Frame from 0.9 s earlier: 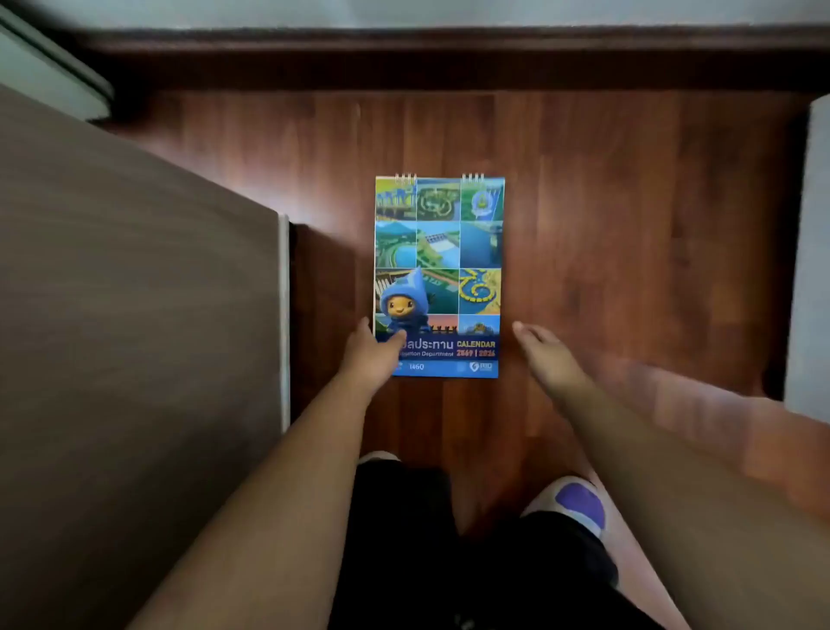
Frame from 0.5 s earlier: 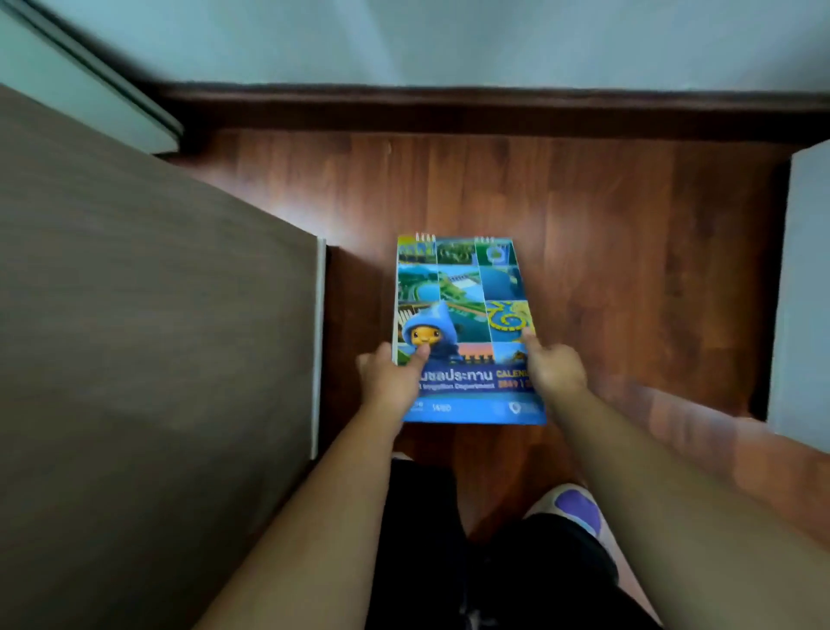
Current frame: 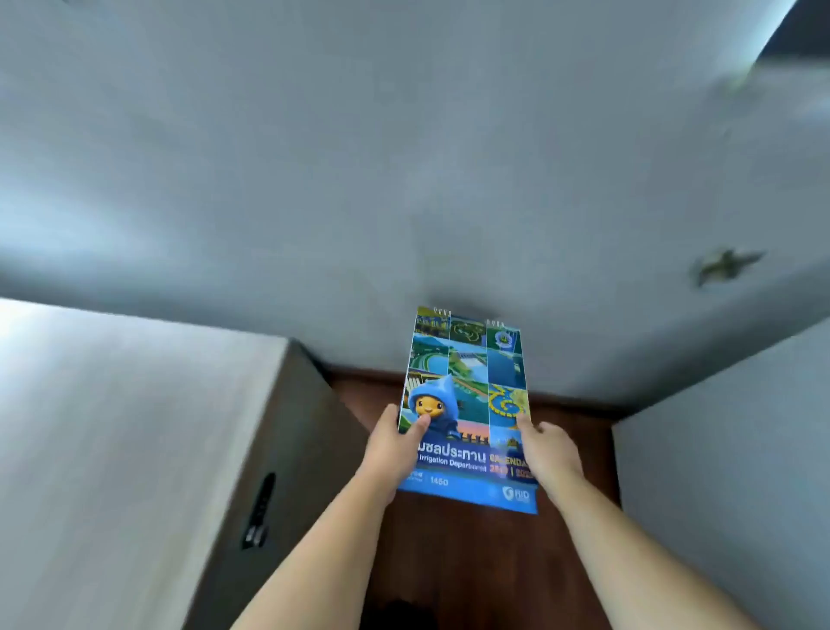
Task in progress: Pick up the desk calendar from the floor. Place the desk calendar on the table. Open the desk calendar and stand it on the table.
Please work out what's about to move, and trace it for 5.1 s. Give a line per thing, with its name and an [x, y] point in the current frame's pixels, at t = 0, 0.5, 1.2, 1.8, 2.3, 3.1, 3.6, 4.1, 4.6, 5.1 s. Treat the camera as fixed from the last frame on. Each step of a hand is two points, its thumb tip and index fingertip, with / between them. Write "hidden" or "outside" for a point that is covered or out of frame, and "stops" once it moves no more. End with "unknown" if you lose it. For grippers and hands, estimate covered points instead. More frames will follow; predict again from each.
blue spiral-bound desk calendar: [467, 403] outside hidden hidden hidden hidden outside hidden hidden hidden
left hand: [426, 414]/[420, 423] outside unknown
right hand: [519, 414]/[519, 445] outside unknown

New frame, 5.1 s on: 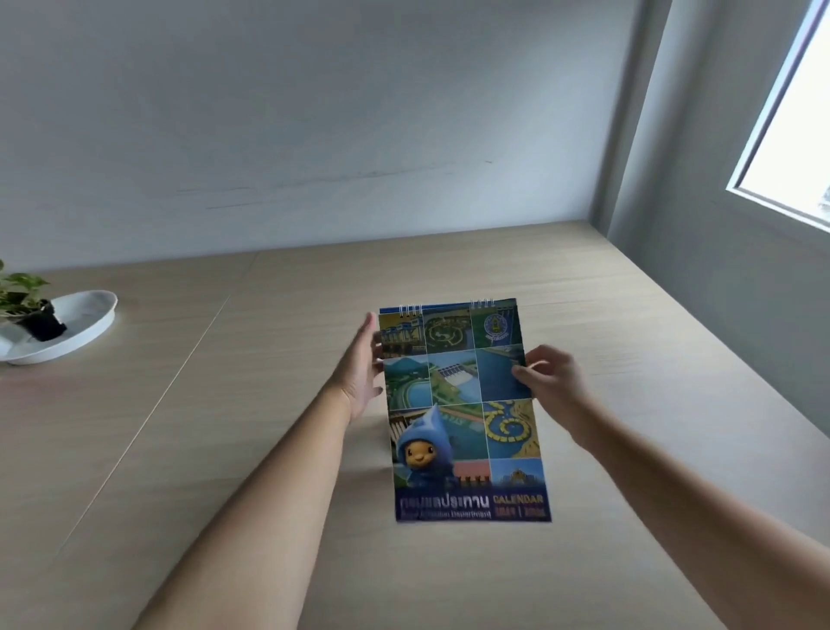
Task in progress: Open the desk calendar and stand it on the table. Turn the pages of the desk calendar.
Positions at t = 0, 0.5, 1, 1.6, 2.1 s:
left hand: [382, 311]/[404, 334] [396, 318]/[400, 329] [398, 339]/[402, 338] [402, 340]/[403, 342] [407, 347]/[410, 334]
right hand: [514, 367]/[514, 368] [482, 269]/[477, 276] [484, 400]/[513, 340] [513, 366]/[514, 359] [518, 256]/[503, 247]

